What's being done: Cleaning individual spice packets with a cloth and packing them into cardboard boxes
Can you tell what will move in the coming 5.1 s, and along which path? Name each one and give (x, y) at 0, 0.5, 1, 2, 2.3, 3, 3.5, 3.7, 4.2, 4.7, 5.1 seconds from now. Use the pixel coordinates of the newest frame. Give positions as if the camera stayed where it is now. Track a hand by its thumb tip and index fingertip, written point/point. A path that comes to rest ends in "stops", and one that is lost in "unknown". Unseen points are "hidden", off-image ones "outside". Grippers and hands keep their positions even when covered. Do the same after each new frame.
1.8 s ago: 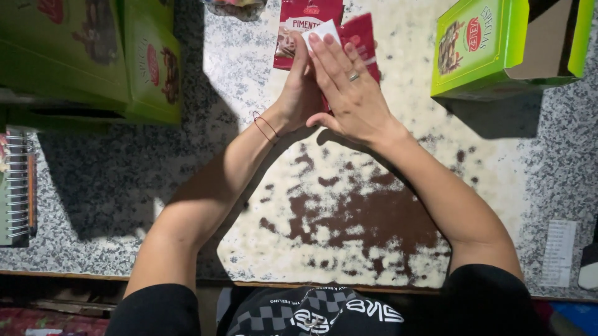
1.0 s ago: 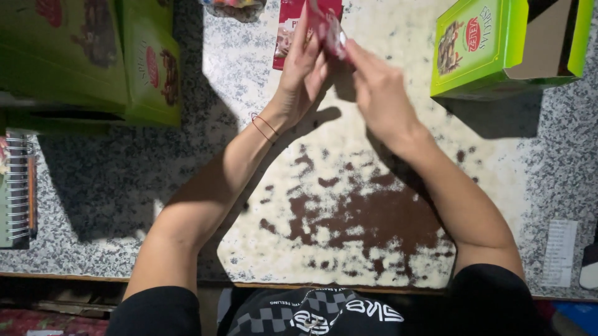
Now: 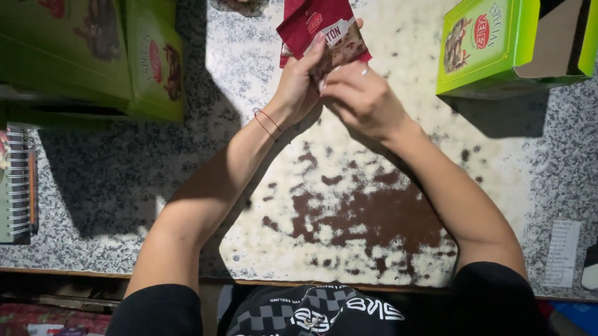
red pimentón spice packet: (324, 35) (320, 40) (323, 34) (349, 54) (327, 56) (405, 47) (565, 29) (532, 17) hidden hidden hidden
red pimentón spice packet: (287, 37) (287, 37) (287, 37) (287, 37) (287, 37) (287, 37) (287, 37) (287, 37) (311, 29) (348, 0) (354, 25)
white wiping cloth: (324, 85) (349, 56) (320, 58) (321, 38) (338, 28) (476, 24) (534, 9) (557, 3) (470, 12) (395, 20) (341, 26)
left hand: (324, 43)/(337, 50) (321, 41)/(332, 42) (294, 26)/(344, 53) (295, 36)/(346, 42) (311, 35)/(341, 33) (325, 43)/(344, 41) (358, 63)/(345, 34) (368, 54)/(333, 13) (327, 46)/(317, 2) (332, 21)/outside (329, 12)/(359, 11)
right hand: (329, 94)/(324, 91) (361, 62)/(351, 57) (335, 84)/(312, 68) (330, 91)/(313, 56) (359, 78)/(335, 36) (452, 7)/outside outside outside (565, 14)/outside (435, 29)/(421, 0) (352, 70)/(329, 47)

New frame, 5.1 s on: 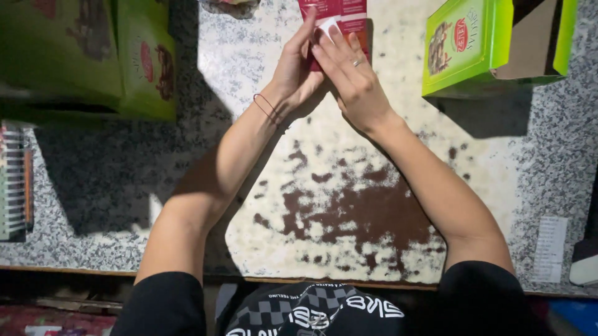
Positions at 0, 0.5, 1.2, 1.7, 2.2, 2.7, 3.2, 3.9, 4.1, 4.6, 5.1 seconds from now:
red pimentón spice packet: (338, 26) (325, 17) (342, 26) (337, 37) (347, 40) (351, 23) (334, 31) (328, 23) (324, 27) (341, 26) (358, 26)
white wiping cloth: (328, 28) (310, 43) (333, 22) (360, 12) (357, 13) (354, 13) (371, 61) (322, 51) (345, 29) (327, 28) hidden
left hand: (313, 14)/(343, 13) (292, 8)/(319, 0) (317, 22)/(341, 16) (321, 20)/(352, 21) (321, 24)/(361, 26) (337, 35)/outside (339, 35)/(348, 29) (308, 14)/(331, 9) (312, 15)/(334, 12) (303, 13)/(354, 24) (318, 24)/(349, 30)
right hand: (340, 70)/(316, 49) (332, 73)/(307, 55) (325, 74)/(323, 36) (313, 96)/(344, 24) (312, 86)/(360, 15) (370, 61)/(362, 17) (346, 48)/(353, 40) (317, 78)/(309, 69) (351, 59)/(333, 41) (313, 80)/(319, 40) (311, 88)/(336, 26)

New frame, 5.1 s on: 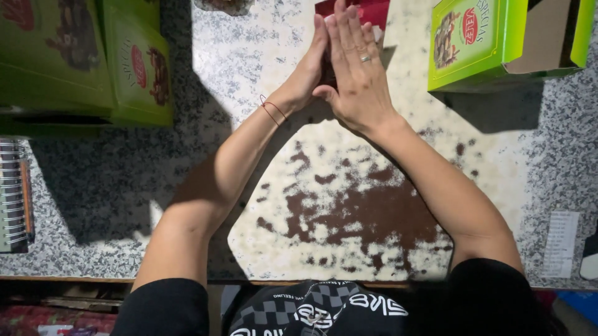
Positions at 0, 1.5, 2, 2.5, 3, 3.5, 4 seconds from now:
red pimentón spice packet: (359, 22) (531, 43) hidden hidden hidden hidden hidden
green cardboard spice box: (506, 42) (506, 42) (508, 43) (510, 44) (509, 31) (245, 69) (185, 69)
left hand: (316, 20)/(349, 24) outside unknown
right hand: (310, 87)/(335, 20) (568, 2)/outside outside (543, 28)/outside (525, 63)/(552, 15) (276, 135)/(290, 78) (333, 88)/(342, 54)

